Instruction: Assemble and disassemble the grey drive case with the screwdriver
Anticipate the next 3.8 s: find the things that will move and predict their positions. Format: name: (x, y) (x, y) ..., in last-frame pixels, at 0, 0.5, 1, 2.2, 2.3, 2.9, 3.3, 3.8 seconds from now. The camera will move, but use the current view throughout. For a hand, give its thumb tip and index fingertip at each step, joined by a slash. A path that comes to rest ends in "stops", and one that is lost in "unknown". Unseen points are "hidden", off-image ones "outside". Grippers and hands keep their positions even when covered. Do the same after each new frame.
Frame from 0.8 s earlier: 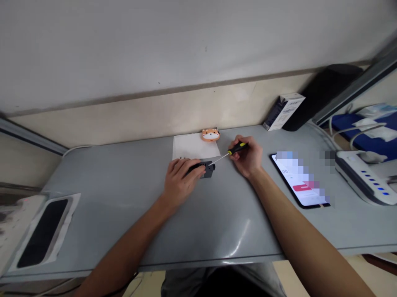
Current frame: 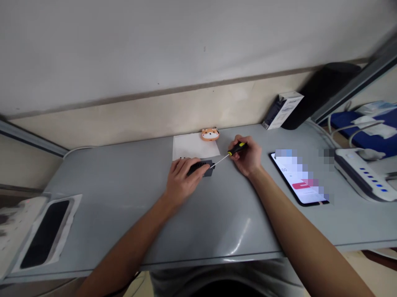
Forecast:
black and yellow screwdriver: (230, 153) (236, 149) (224, 148) (209, 150) (213, 147) (218, 145) (226, 146) (215, 156)
grey drive case with circuit board: (200, 169) (200, 171) (201, 170) (203, 175) (204, 174) (205, 181) (203, 175) (203, 174)
left hand: (200, 170)/(208, 167) (197, 171)/(208, 169) (203, 173)/(210, 172) (195, 178)/(195, 172) (195, 175)/(195, 168) (202, 202)/(203, 171) (192, 170)/(192, 178) (173, 165)/(181, 170)
right hand: (237, 140)/(239, 145) (244, 137)/(244, 143) (235, 136)/(235, 142) (216, 139)/(213, 148) (222, 136)/(217, 145) (229, 133)/(225, 142) (237, 136)/(235, 140) (224, 142)/(222, 150)

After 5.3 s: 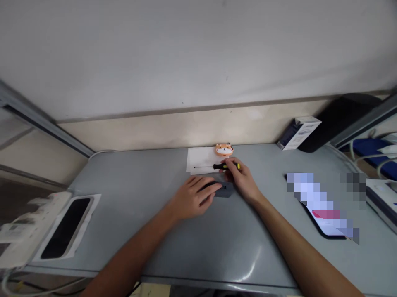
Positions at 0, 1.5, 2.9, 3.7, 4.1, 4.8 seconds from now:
black and yellow screwdriver: (218, 167) (239, 164) (247, 191) (233, 195) (232, 196) (242, 176)
grey drive case with circuit board: (216, 188) (203, 180) (218, 185) stops
left hand: (210, 191)/(221, 186) (203, 183)/(212, 177) (209, 179)/(211, 175) (203, 179)/(210, 174) (205, 186)/(211, 184) (206, 181)/(206, 183)
right hand: (224, 158)/(223, 164) (250, 155)/(252, 159) (244, 177)/(253, 194) (232, 183)/(235, 198) (232, 183)/(235, 199) (254, 161)/(248, 172)

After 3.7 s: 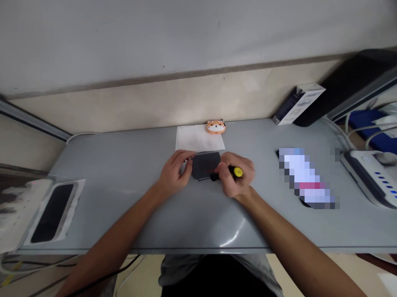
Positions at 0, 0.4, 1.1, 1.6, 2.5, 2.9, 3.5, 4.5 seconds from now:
black and yellow screwdriver: (219, 175) (218, 176) (230, 155) (237, 148) (239, 149) (239, 154) (235, 157) (230, 169)
grey drive case with circuit board: (207, 166) (207, 166) (205, 164) (203, 164) (204, 180) (204, 180) (203, 179) (196, 179)
grey drive case cover: (207, 164) (207, 164) (205, 163) (203, 163) (204, 179) (204, 179) (203, 178) (196, 178)
left hand: (189, 160)/(197, 155) (192, 167)/(199, 165) (193, 162)/(193, 164) (185, 143)/(186, 144) (197, 165)/(206, 161) (198, 162)/(208, 161) (203, 170)/(209, 162) (198, 162)/(205, 166)
right hand: (218, 163)/(221, 178) (218, 163)/(221, 179) (244, 138)/(237, 151) (252, 132)/(243, 142) (254, 130)/(246, 143) (248, 136)/(242, 150) (241, 141)/(239, 154) (232, 150)/(232, 164)

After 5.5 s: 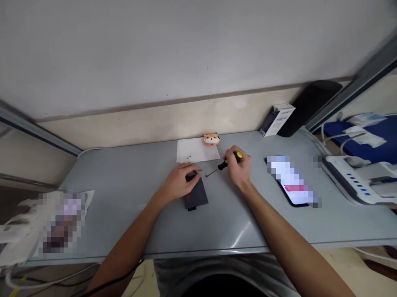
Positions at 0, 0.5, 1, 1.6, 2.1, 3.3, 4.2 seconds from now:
black and yellow screwdriver: (223, 165) (226, 160) (226, 156) (226, 157) (227, 157) (228, 174) (230, 170)
grey drive case with circuit board: (195, 192) (194, 191) (193, 190) (193, 190) (193, 190) (202, 181) (204, 179)
grey drive case cover: (195, 191) (194, 190) (193, 189) (193, 189) (193, 189) (202, 179) (205, 177)
left hand: (199, 174)/(202, 173) (202, 171)/(201, 174) (186, 155)/(188, 157) (185, 153)/(187, 154) (182, 156)/(185, 154) (198, 194)/(196, 175) (198, 191)/(200, 171)
right hand: (228, 150)/(227, 161) (236, 145)/(232, 155) (238, 142)/(232, 150) (236, 144)/(230, 151) (237, 144)/(232, 153) (222, 165)/(233, 177) (229, 157)/(234, 170)

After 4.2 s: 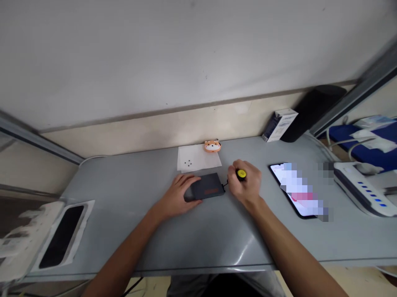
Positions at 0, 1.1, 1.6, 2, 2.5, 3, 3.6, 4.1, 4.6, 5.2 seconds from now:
black and yellow screwdriver: (233, 180) (235, 175) (232, 175) (229, 177) (227, 176) (213, 165) (218, 165) (220, 165) stops
grey drive case cover: (207, 186) (227, 182) stops
left hand: (200, 200)/(201, 179) (200, 196)/(200, 173) (199, 195)/(202, 181) (209, 195)/(209, 182) (210, 193)/(208, 181) (210, 192)/(209, 186) stops
right hand: (231, 167)/(237, 180) (237, 162)/(238, 173) (233, 163)/(235, 174) (230, 165)/(233, 176) (229, 164)/(232, 176) (216, 155)/(210, 152) (227, 145)/(221, 156) (227, 144)/(222, 152) (232, 139)/(224, 151) (230, 143)/(226, 150)

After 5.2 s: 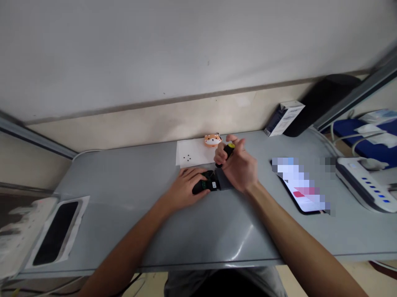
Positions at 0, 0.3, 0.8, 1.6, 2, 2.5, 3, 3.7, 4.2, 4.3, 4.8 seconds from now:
black and yellow screwdriver: (222, 159) (219, 161) (222, 162) (223, 159) (221, 162) (223, 162) (221, 162) (221, 160) (223, 163) (225, 161) (234, 152)
left hand: (207, 189)/(207, 184) (208, 189)/(207, 183) (207, 189)/(205, 183) (207, 188)/(205, 186) (207, 189)/(205, 186) (208, 188)/(209, 183) (208, 190)/(208, 182) (208, 190)/(207, 183) (208, 190)/(209, 177) (208, 188)/(209, 178) (202, 161)/(202, 163)
right hand: (233, 138)/(228, 145) (229, 139)/(221, 147) (230, 138)/(222, 149) (233, 140)/(228, 150) (233, 137)/(220, 151) (235, 136)/(223, 149) (235, 136)/(222, 149) (233, 142)/(222, 146) (230, 146)/(224, 152) (234, 143)/(226, 151) (259, 126)/(248, 140)

